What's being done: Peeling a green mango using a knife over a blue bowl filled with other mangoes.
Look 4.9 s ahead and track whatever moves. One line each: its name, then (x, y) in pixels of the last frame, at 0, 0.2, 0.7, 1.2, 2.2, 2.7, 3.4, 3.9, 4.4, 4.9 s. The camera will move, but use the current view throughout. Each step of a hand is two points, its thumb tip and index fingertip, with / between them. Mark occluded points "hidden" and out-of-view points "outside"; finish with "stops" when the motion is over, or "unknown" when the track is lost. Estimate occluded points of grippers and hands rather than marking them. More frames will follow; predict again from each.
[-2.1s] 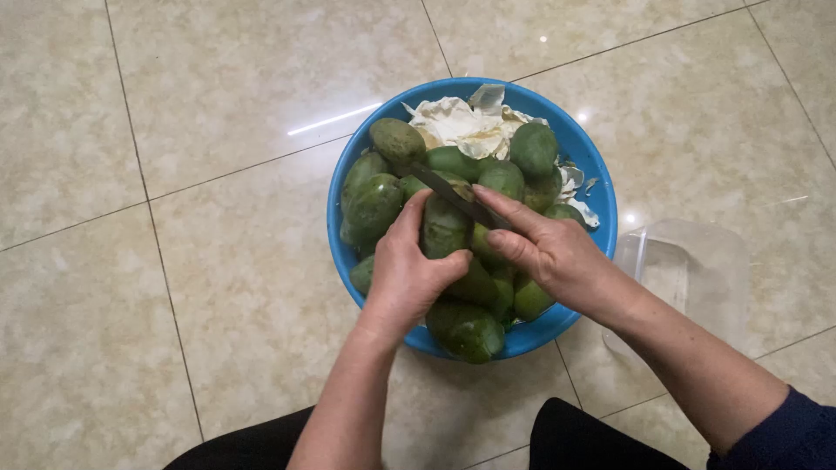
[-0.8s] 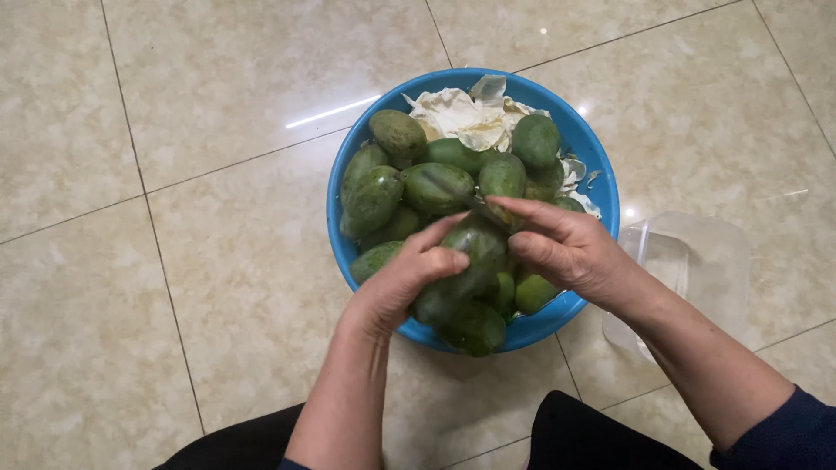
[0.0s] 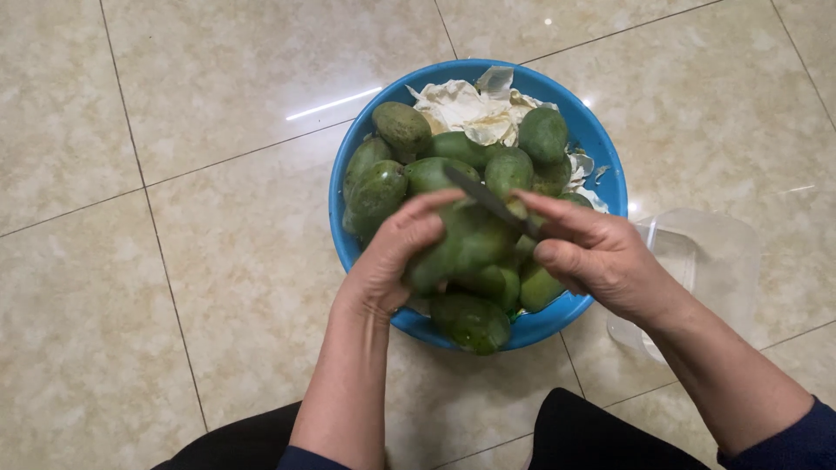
green mango: (464, 245) (495, 186) (487, 221) (477, 207) (473, 210) (492, 219) (499, 235) (488, 241) (497, 240) (504, 258)
dark-bladed knife: (503, 211) (514, 209) (485, 234) (564, 181) (513, 265) (494, 241) (497, 212) (502, 200) (504, 173) (515, 167)
left hand: (440, 220)/(458, 194) (420, 191)/(458, 173) (445, 182)/(479, 180) (449, 168)/(468, 163) (438, 182)/(463, 178) (459, 195)/(475, 187) (462, 195)/(487, 191) (460, 196)/(472, 191) (477, 202)/(489, 184) (496, 230)/(503, 206)
right hand: (540, 248)/(522, 191) (535, 259)/(543, 178) (503, 268)/(514, 212) (579, 184)/(556, 161) (523, 296)/(517, 219) (506, 281)/(504, 197) (518, 260)/(510, 180) (522, 244)/(512, 176) (537, 221)/(519, 167) (551, 180)/(503, 175)

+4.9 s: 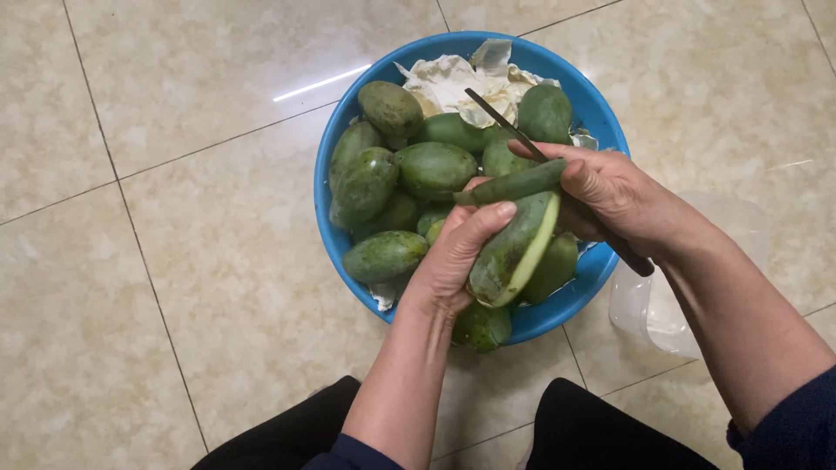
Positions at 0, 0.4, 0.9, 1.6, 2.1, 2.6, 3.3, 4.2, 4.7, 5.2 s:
green mango: (515, 245) (487, 215) (462, 203) (475, 200) (494, 213) (508, 219) (461, 204) (451, 196) (466, 205) (467, 203)
dark-bladed knife: (529, 146) (557, 175) (584, 258) (531, 257) (515, 216) (508, 175) (546, 197) (521, 269) (498, 233) (513, 226)
left hand: (506, 215)/(513, 189) (458, 182)/(504, 154) (425, 173)/(463, 164) (435, 175)/(469, 171) (453, 185)/(476, 163) (476, 194)/(484, 167) (420, 182)/(434, 155) (406, 170)/(448, 158) (426, 188)/(443, 172) (430, 180)/(449, 156)
right hand: (572, 161)/(513, 155) (545, 175)/(549, 125) (609, 291)/(580, 198) (548, 292)/(539, 209) (531, 253)/(523, 184) (534, 208)/(517, 157) (601, 200)/(510, 200) (538, 307)/(528, 220) (509, 274)/(504, 192) (533, 269)/(521, 196)

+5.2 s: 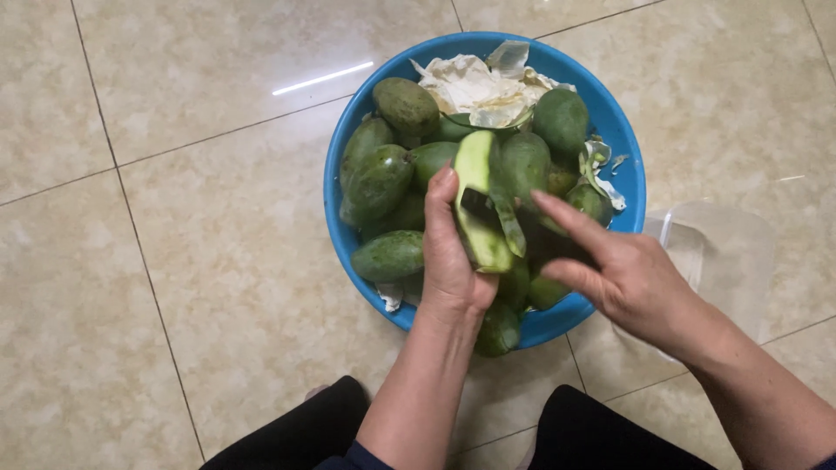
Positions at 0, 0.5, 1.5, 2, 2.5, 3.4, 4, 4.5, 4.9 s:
green mango: (483, 202) (486, 204) (488, 214) (490, 223) (480, 212) (470, 202) (467, 196) (473, 200) (478, 199)
dark-bladed knife: (529, 227) (559, 222) (521, 216) (518, 185) (551, 151) (547, 272) (553, 261) (539, 246) (543, 228)
left hand: (449, 178)/(466, 154) (444, 180)/(485, 169) (447, 200)/(464, 163) (445, 199)/(461, 163) (433, 194)/(482, 169) (423, 188)/(460, 174) (418, 183)/(452, 171) (430, 184)/(453, 156) (432, 182)/(459, 156)
right hand: (550, 271)/(537, 197) (570, 251)/(542, 190) (532, 250)/(532, 180) (535, 220)/(531, 157) (572, 174)/(556, 140) (562, 308)/(564, 214) (570, 298)/(563, 210) (550, 278)/(547, 197) (566, 260)/(554, 193)

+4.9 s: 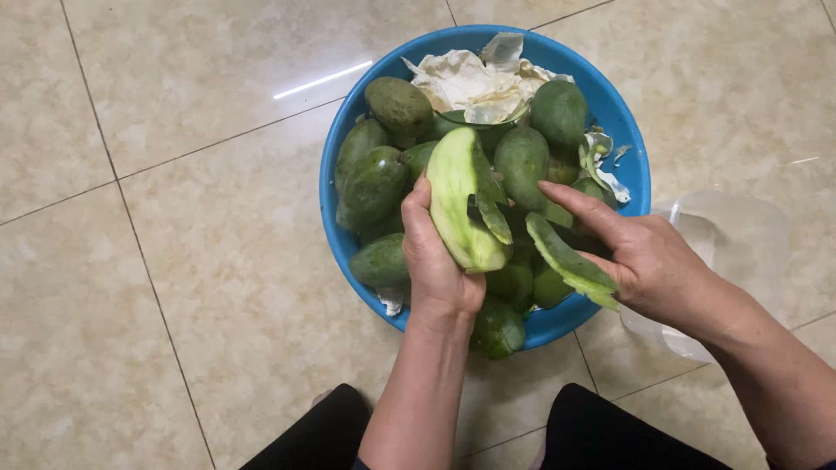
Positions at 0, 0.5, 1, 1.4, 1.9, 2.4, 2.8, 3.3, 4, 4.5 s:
green mango: (468, 200) (458, 202) (466, 209) (469, 216) (484, 214) (468, 197) (452, 193) (479, 202) (465, 201) (487, 205)
dark-bladed knife: (536, 227) (531, 236) (519, 207) (518, 188) (533, 151) (528, 219) (536, 261) (528, 180) (543, 285) (542, 270)
left hand: (420, 184)/(447, 156) (414, 183)/(460, 161) (421, 191)/(455, 178) (425, 189)/(473, 173) (439, 182)/(469, 164) (421, 186)/(426, 145) (402, 178)/(427, 152) (434, 186)/(449, 155) (426, 181)/(464, 169) (451, 185)/(489, 175)
right hand: (559, 259)/(546, 190) (555, 263)/(540, 192) (534, 236)/(522, 167) (534, 222)/(532, 152) (535, 179)/(535, 132) (555, 227)/(530, 261) (555, 297)/(541, 219) (552, 205)/(551, 136) (559, 324)/(557, 234) (553, 303)/(566, 212)

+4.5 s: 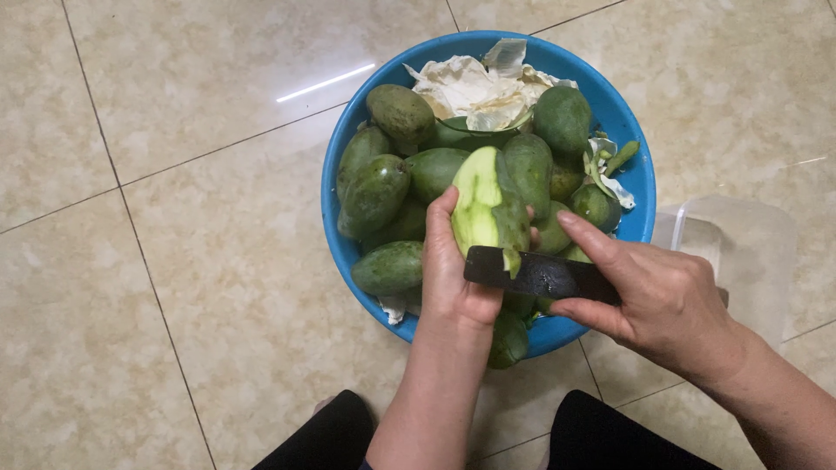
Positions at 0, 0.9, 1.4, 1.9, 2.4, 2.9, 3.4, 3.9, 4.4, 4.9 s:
green mango: (490, 209) (478, 208) (486, 211) (513, 239) (505, 227) (500, 225) (516, 246) (480, 211) (464, 206) (466, 208)
dark-bladed knife: (546, 275) (534, 244) (555, 233) (560, 170) (560, 197) (548, 213) (547, 158) (540, 234) (532, 285) (524, 260)
left hand: (453, 190)/(491, 179) (445, 194)/(450, 156) (450, 195)/(471, 159) (478, 201)/(513, 185) (467, 201)/(500, 185) (460, 208)/(488, 181) (476, 214)/(516, 195) (455, 197)/(450, 156) (428, 187)/(455, 171) (432, 194)/(440, 163)
right hand: (557, 308)/(569, 216) (547, 283)/(550, 198) (576, 268)/(568, 195) (562, 207)/(564, 138) (594, 225)/(570, 176) (564, 248)/(559, 176) (568, 203)/(557, 139) (579, 235)/(510, 248) (552, 323)/(539, 238) (540, 299)/(533, 216)

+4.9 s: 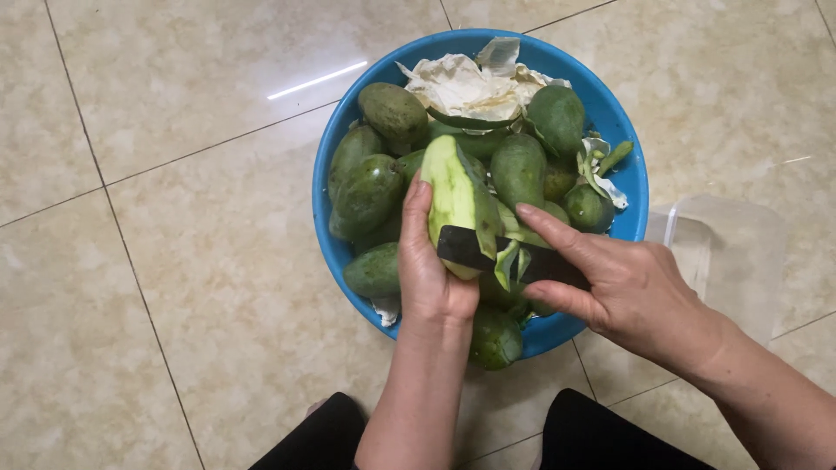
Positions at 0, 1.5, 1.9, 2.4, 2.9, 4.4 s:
green mango: (460, 205) (483, 219) (497, 237) (475, 199) (474, 195) (526, 217)
dark-bladed knife: (517, 258) (542, 205) (530, 166) (586, 208) (552, 273) (558, 215)
left hand: (424, 191)/(433, 160) (456, 189)/(484, 163) (472, 196)/(499, 185) (432, 179)/(461, 155) (438, 169)/(472, 165) (493, 188)/(513, 158)
right hand: (534, 297)/(527, 213) (558, 242)/(550, 171) (547, 199)/(536, 137) (606, 236)/(569, 171) (567, 310)/(568, 216) (572, 257)/(564, 179)

